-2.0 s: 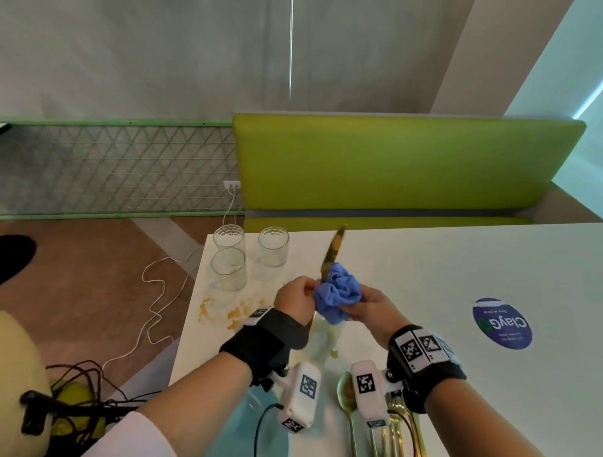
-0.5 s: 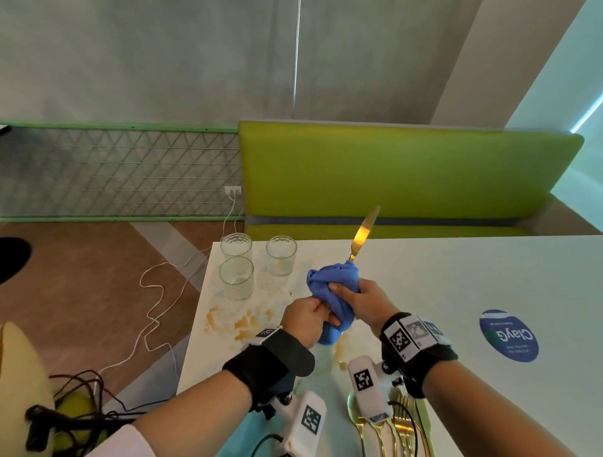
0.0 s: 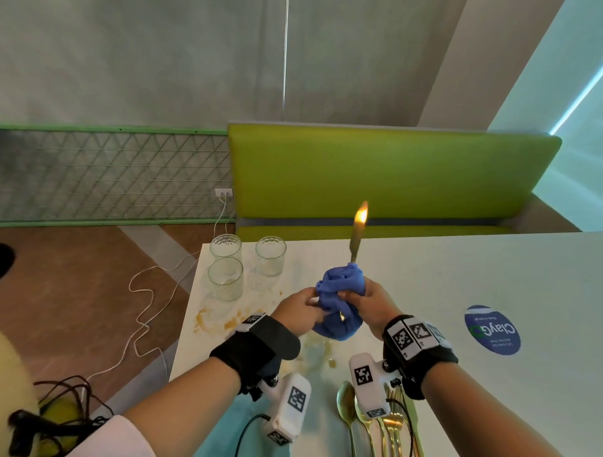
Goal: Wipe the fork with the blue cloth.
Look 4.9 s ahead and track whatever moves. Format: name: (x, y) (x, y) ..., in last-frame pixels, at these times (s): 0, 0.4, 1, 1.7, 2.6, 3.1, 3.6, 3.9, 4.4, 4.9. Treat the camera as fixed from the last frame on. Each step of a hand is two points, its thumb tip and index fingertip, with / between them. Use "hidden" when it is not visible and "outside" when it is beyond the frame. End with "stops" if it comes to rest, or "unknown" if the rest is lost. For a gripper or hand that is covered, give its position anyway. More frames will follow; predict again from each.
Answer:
blue cloth: (340, 300) (344, 321) (365, 321) (474, 365) (456, 353) (374, 321) (318, 298) (302, 311) (310, 279) (308, 251)
gold knife: (353, 258) (340, 268) (359, 270) (420, 408) (426, 438) stops
left hand: (328, 312)/(329, 297) (340, 279)/(343, 279) (365, 280)/(367, 288) (424, 409)/(417, 407) (419, 348)/(421, 334) (383, 302)/(374, 279) (311, 281)/(302, 274) (296, 308)/(300, 283) (291, 258)/(283, 248) (273, 248)/(270, 244)
right hand: (340, 293)/(332, 286) (340, 305)/(336, 304) (355, 316)/(356, 315) (472, 338)/(475, 343) (462, 313)/(455, 326) (390, 293)/(375, 301) (332, 291)/(340, 260) (315, 316)/(317, 299) (305, 273)/(316, 279) (309, 251)/(313, 257)

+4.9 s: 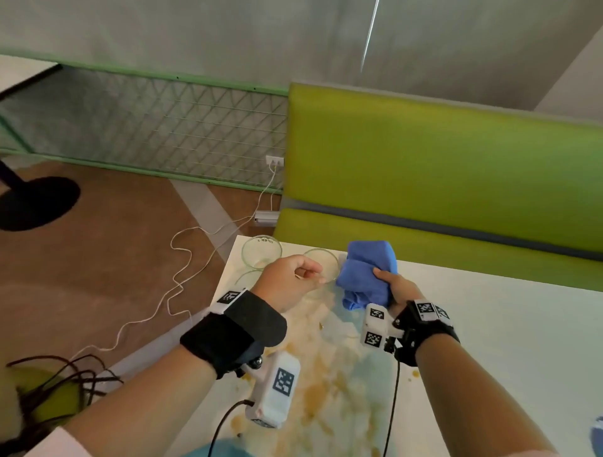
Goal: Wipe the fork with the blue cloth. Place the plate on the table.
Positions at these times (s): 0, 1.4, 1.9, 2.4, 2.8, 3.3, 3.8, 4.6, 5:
blue cloth: (367, 273) (373, 286) stops
light blue plate: (221, 450) (221, 450) outside (345, 421) outside outside outside outside outside
light blue plate: hidden hidden hidden hidden hidden (446, 321) (465, 338) (490, 387) (475, 411)
right hand: (369, 273)/(371, 280) outside outside outside outside outside outside outside outside

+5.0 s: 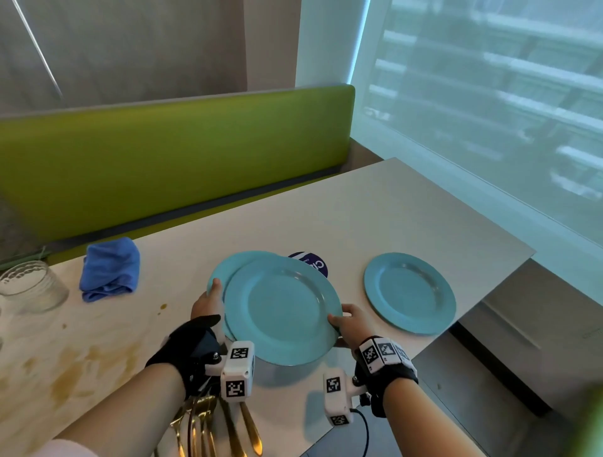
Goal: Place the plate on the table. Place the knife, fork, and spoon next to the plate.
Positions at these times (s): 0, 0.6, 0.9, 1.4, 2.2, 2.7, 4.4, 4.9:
light blue plate: (283, 310) (305, 344) (306, 350) (306, 358) (300, 359) stops
light blue plate: (240, 278) (176, 323) (167, 332) (161, 330) (202, 257) (248, 220) (236, 242) (236, 242)
bunch of gold spoons and forks: (196, 426) (196, 426) (196, 426) (196, 426) (196, 426) (196, 426) (185, 432) (179, 427)
left hand: (215, 275)/(221, 293) (123, 304)/(134, 320) (115, 309)/(130, 324) (105, 304)/(126, 317) (150, 243)/(162, 252) (145, 257)/(147, 258) (170, 447)/(169, 451) (183, 433)/(176, 441)
right hand: (328, 316)/(331, 308) (335, 372)/(339, 365) (331, 389)/(331, 384) (333, 401)/(338, 406) (267, 271)/(262, 265) (272, 245)/(271, 243) outside/(197, 444) outside/(172, 450)

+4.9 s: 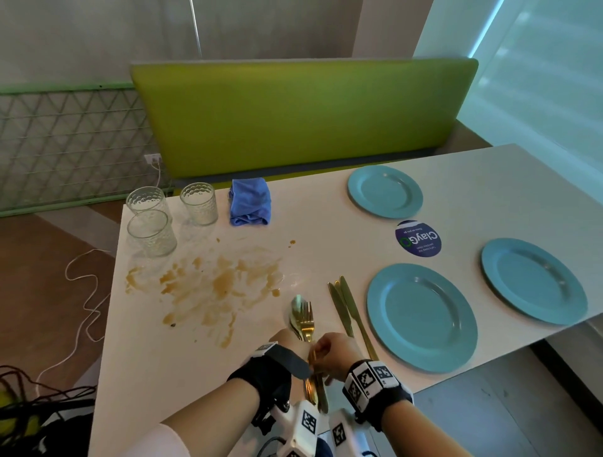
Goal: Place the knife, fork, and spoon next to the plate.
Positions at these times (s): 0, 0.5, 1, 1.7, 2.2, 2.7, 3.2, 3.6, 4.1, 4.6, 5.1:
gold knife: (357, 318) (357, 318) (351, 325) (344, 329) (319, 318) (306, 310) (299, 308) (303, 307) (308, 307) (346, 302) (354, 332)
bunch of gold spoons and forks: (307, 341) (303, 324) (290, 310) (289, 316) (297, 311) (297, 302) (295, 302) (293, 300) (294, 300) (276, 297) (270, 301)
left hand: (312, 346)/(303, 352) (306, 320)/(311, 331) (299, 313)/(300, 321) (296, 316)/(300, 325) (307, 307)/(312, 320) (316, 306)/(323, 317) (305, 304)/(312, 312) (308, 303)/(312, 312) (305, 303)/(312, 312) (285, 298)/(291, 304) (279, 302)/(285, 308)
right hand: (311, 369)/(313, 354) (323, 331)/(325, 331) (355, 340)/(360, 337) (343, 347)/(345, 349) (309, 326)/(314, 329) (302, 323)/(303, 325) (289, 319)/(293, 316) (298, 321)/(299, 319) (301, 318)/(301, 316) (343, 315)/(346, 313) (363, 342)/(364, 344)

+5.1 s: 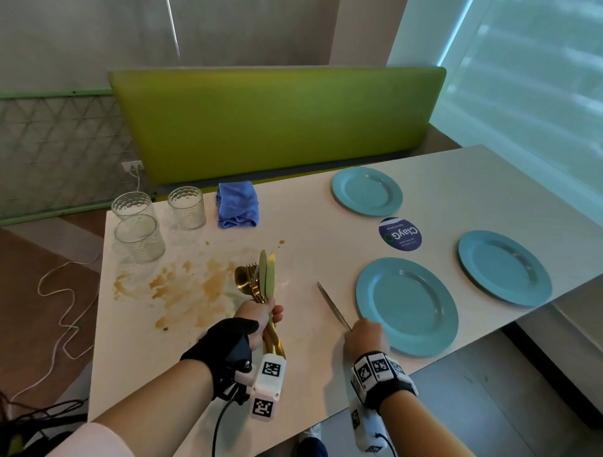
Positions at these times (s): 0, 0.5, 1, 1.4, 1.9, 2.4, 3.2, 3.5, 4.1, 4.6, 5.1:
gold knife: (346, 323) (345, 325) (346, 330) (344, 330) (320, 326) stops
gold knife: hidden hidden hidden hidden (316, 287) (398, 243) (468, 273) (466, 274) (466, 231) stops
gold knife: hidden hidden hidden hidden (303, 284) (350, 255) (377, 240) (370, 240) (368, 220) (344, 219) (324, 202)
bunch of gold spoons and forks: (261, 302) (263, 302) (268, 304) (270, 305) (297, 291) (345, 253) (377, 235) (369, 236) (358, 224) (323, 210) (268, 200)
left hand: (272, 298)/(278, 304) (273, 299)/(280, 305) (278, 302)/(285, 309) (281, 303)/(288, 309) (306, 298)/(313, 300) (353, 263)/(359, 260) (384, 243)/(390, 239) (377, 242)/(382, 240) (372, 230)/(372, 230) (333, 210)/(337, 212) (275, 195)/(280, 198)
right hand: (355, 332)/(355, 335) (359, 334)/(354, 336) (352, 343)/(347, 345) (353, 341)/(350, 341) (310, 308)/(313, 310) (377, 266)/(380, 264) (472, 295)/(464, 293) (473, 294)/(464, 292) (384, 234)/(373, 227) (355, 226)/(355, 220) (324, 188)/(327, 193)

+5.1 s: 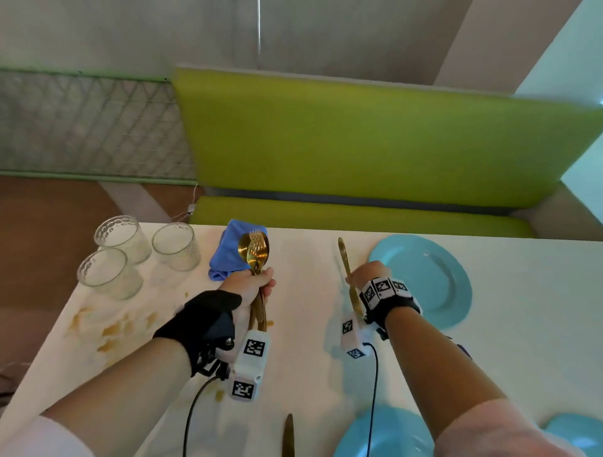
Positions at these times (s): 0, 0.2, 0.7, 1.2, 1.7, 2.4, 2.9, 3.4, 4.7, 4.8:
bunch of gold spoons and forks: (256, 276) (253, 281) (252, 285) (260, 293) (290, 352) (321, 424) (357, 409) (380, 403) (357, 417) (342, 421)
left hand: (272, 269)/(271, 280) (269, 272)/(268, 286) (265, 283)/(267, 290) (267, 301)/(273, 296) (291, 379)/(303, 368) (323, 451)/(343, 452) (361, 425)/(370, 427) (383, 415)/(392, 421) (361, 433)/(375, 433) (347, 434)/(359, 434)
right hand: (350, 267)/(355, 272) (348, 278)/(356, 283) (344, 271)/(354, 274) (320, 268)/(321, 275) (287, 357)/(294, 369) (331, 421)/(328, 446) (489, 456)/outside outside (361, 412)/(364, 423) (353, 417)/(353, 427)

